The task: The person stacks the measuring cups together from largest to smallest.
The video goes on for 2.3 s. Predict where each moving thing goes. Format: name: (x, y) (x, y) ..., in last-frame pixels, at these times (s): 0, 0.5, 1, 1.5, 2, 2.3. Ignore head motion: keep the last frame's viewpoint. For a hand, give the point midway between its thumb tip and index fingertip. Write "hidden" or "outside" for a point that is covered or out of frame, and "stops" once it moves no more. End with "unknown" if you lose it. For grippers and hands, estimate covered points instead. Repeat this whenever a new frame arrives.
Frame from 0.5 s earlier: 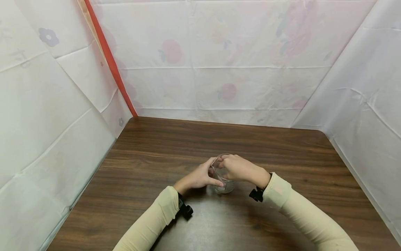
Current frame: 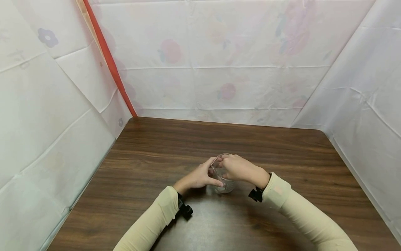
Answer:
right hand: (215, 174) (212, 172) (213, 169) (219, 164) (224, 160) (229, 157)

